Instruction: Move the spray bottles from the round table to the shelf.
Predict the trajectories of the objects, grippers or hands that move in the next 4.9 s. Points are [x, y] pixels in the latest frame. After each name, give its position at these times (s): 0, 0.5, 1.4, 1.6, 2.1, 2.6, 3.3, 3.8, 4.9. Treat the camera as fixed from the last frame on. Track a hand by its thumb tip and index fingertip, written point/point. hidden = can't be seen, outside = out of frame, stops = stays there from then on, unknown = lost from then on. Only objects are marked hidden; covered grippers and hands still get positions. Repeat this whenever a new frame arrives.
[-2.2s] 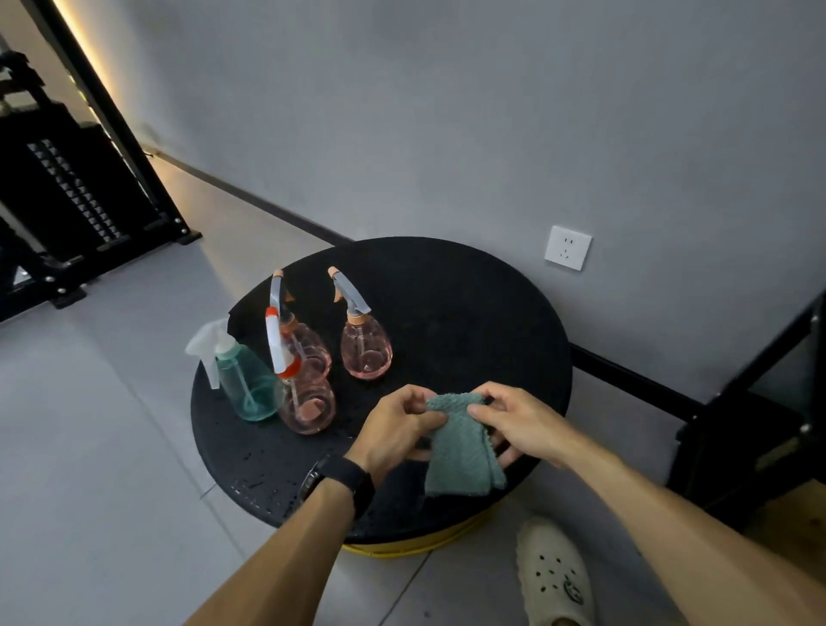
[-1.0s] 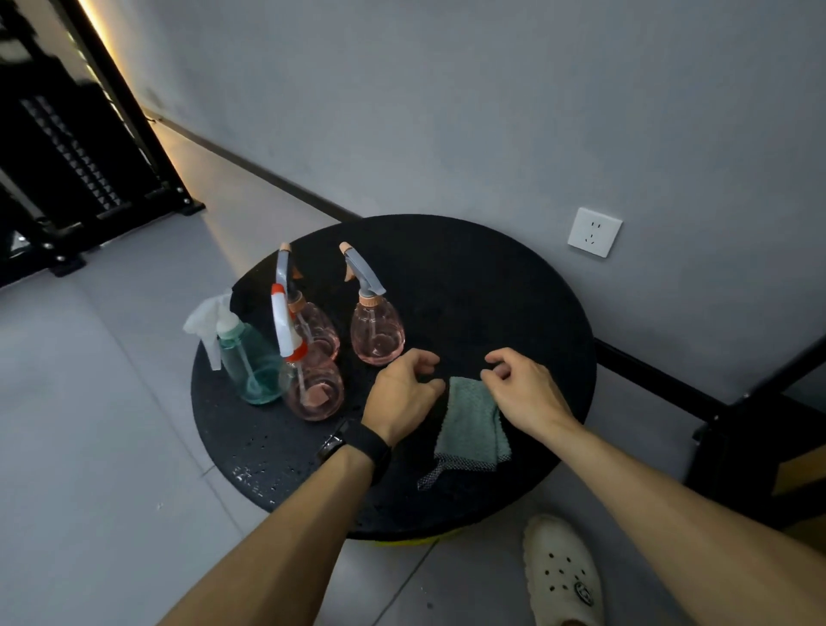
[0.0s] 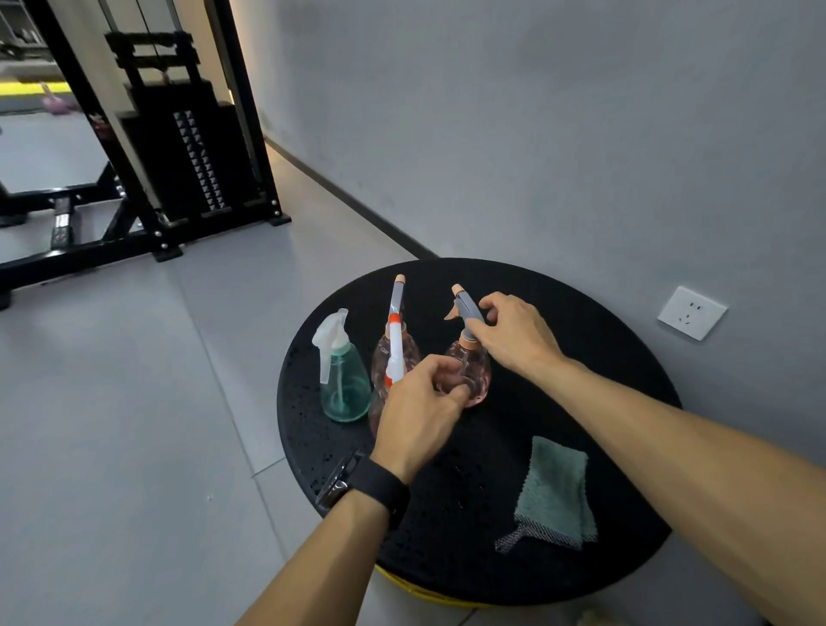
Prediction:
pink spray bottle with gray nozzle: [469, 356] [471, 358] [486, 351] [505, 358] [648, 407] outside hidden outside outside
left hand: [466, 382]/[464, 365] [468, 375]/[469, 362] [473, 366]/[475, 354] [490, 358]/[488, 343] [608, 341]/[603, 329] outside outside outside outside
right hand: [468, 315]/[483, 297] [460, 320]/[474, 320] [482, 303]/[486, 315] [505, 304]/[507, 321] [660, 331]/[658, 360] outside unknown

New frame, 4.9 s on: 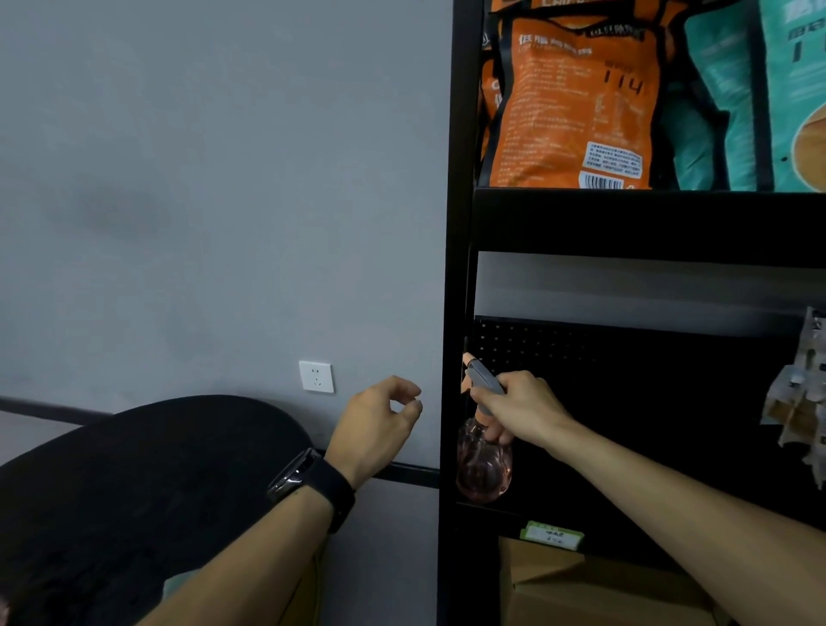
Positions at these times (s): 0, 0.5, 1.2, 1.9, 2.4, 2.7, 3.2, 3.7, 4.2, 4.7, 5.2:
pink spray bottle with gray nozzle: [484, 447] [486, 447] [494, 464] stops
pink spray bottle with gray nozzle: outside outside outside outside outside outside outside outside outside outside [77, 478]
left hand: [417, 395]/[419, 388] [401, 386]/[404, 380] [337, 362]/[348, 355] outside outside outside outside outside outside outside outside
right hand: [476, 388]/[477, 402] [498, 377]/[505, 397] [441, 348]/[445, 370] [111, 430]/[143, 457] outside outside outside outside outside outside [100, 392]/[106, 401]

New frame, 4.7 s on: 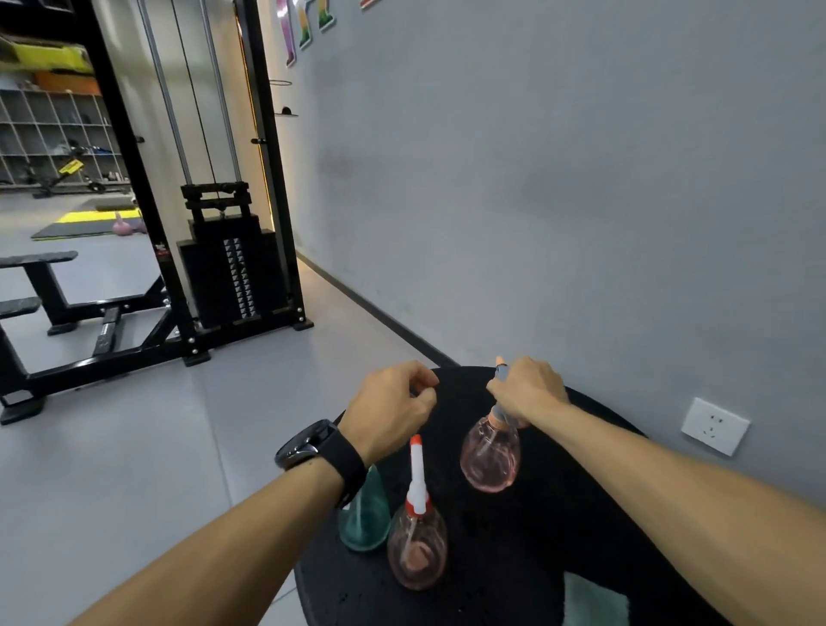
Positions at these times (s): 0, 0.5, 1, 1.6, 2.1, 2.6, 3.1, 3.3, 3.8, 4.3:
pink spray bottle with gray nozzle: [492, 441] [707, 479] hidden hidden hidden hidden hidden hidden hidden hidden
left hand: [428, 382]/[435, 377] [569, 356]/[569, 348] outside unknown
right hand: [505, 382]/[513, 392] [674, 377]/[705, 394] outside unknown

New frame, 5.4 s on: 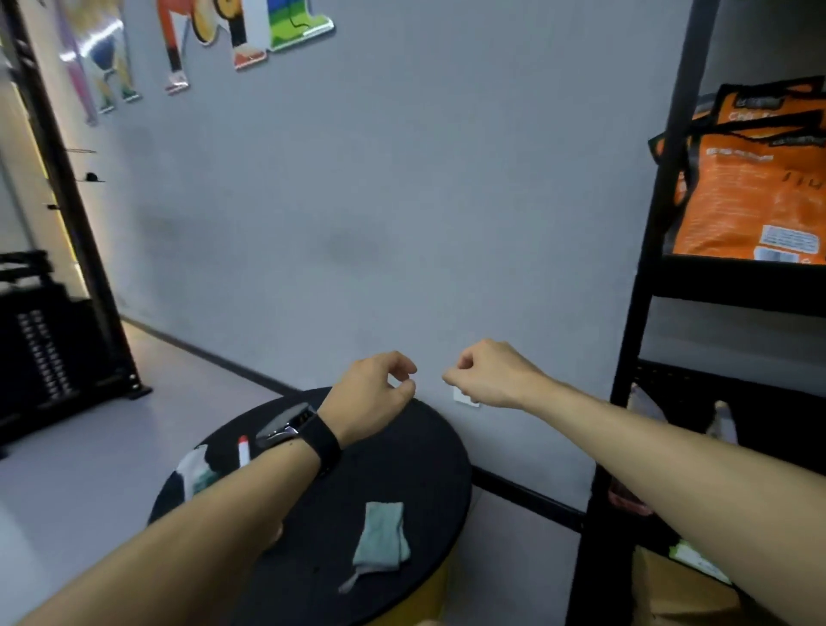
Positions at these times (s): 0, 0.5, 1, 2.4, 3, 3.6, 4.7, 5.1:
pink spray bottle with white and red nozzle: [245, 458] [245, 458] [245, 458] [235, 502] [307, 449] [441, 414] [733, 460] [814, 488]
left hand: [410, 377]/[415, 370] [244, 419]/[251, 410] [180, 472]/[187, 466] [211, 514]/[215, 510] [262, 448]/[268, 442] [392, 390]/[397, 383] [669, 396]/[672, 388] [734, 416]/[737, 402]
right hand: [455, 375]/[468, 386] [289, 416]/[304, 431] [233, 466]/[251, 474] [232, 483]/[244, 485] [301, 429]/[316, 435] [426, 384]/[442, 392] [690, 403]/[742, 426] [759, 430]/[821, 454]

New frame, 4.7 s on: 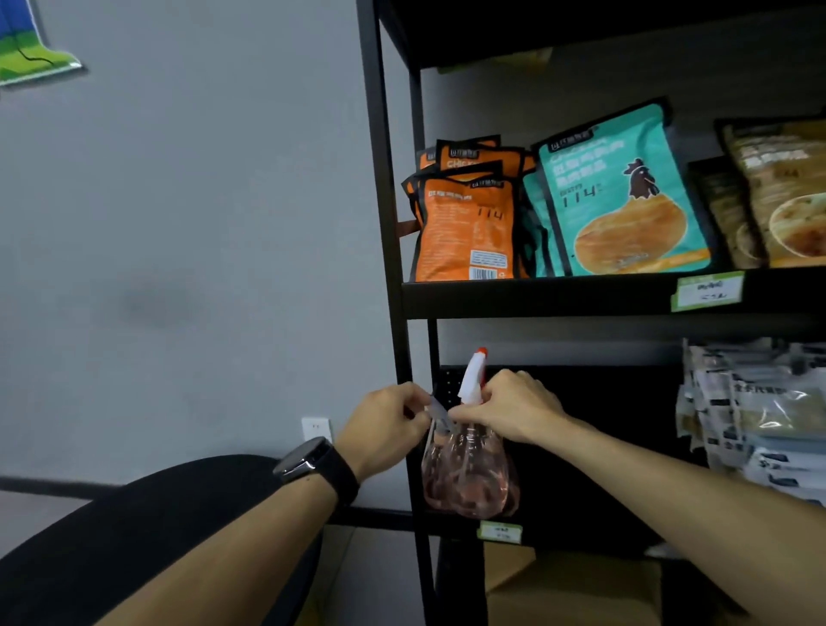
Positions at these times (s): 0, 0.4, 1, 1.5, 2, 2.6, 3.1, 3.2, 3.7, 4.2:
pink spray bottle with white and red nozzle: [467, 452] [531, 454] [550, 460] [547, 462] [546, 469] [545, 466] [536, 464] stops
left hand: [425, 407]/[432, 398] [479, 409]/[484, 395] [499, 410]/[504, 405] [501, 408]/[507, 402] [494, 413]/[501, 409] [482, 403]/[490, 399] [458, 384]/[464, 376] [440, 384]/[447, 376] [327, 401]/[336, 389] [157, 450]/[171, 437]
right hand: [443, 409]/[485, 416] [502, 414]/[542, 421] [531, 428]/[562, 442] [530, 432]/[556, 443] [529, 441]/[558, 450] [533, 452]/[566, 452] [500, 415]/[536, 423] [484, 411]/[516, 409] [346, 420]/[378, 414] [158, 468]/[211, 456]

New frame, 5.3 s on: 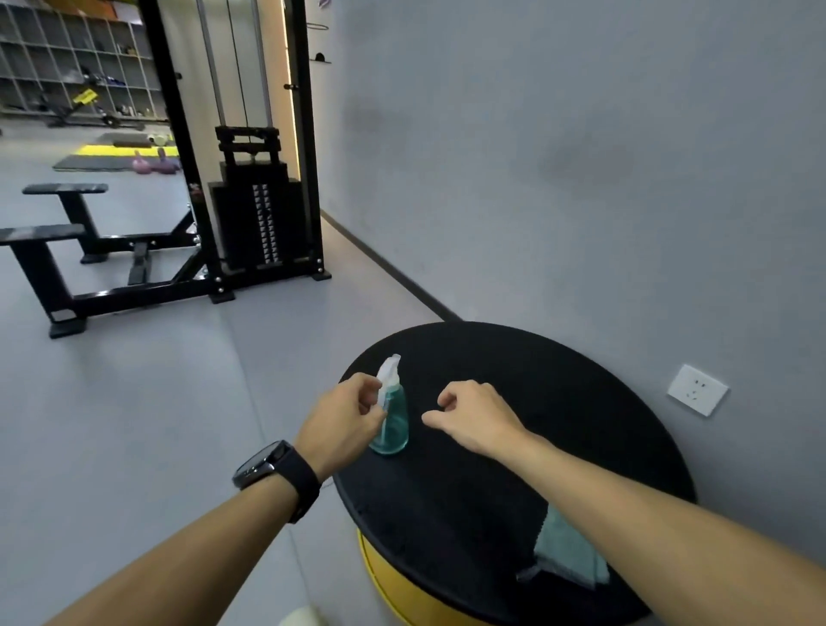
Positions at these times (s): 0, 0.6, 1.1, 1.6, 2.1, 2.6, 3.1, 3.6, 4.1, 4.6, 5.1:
teal spray bottle with white nozzle: [390, 413] [382, 410] [382, 411] [416, 399] [528, 365] outside hidden hidden hidden hidden hidden
left hand: [378, 398]/[382, 383] [350, 403]/[354, 391] [353, 404]/[355, 394] [375, 373]/[378, 362] [474, 306]/[474, 292] [729, 254]/[722, 238] outside unknown
right hand: [423, 412]/[436, 399] [383, 394]/[394, 380] [378, 387]/[386, 389] [414, 369]/[425, 378] [514, 312]/[530, 330] [798, 273]/[806, 302] outside unknown

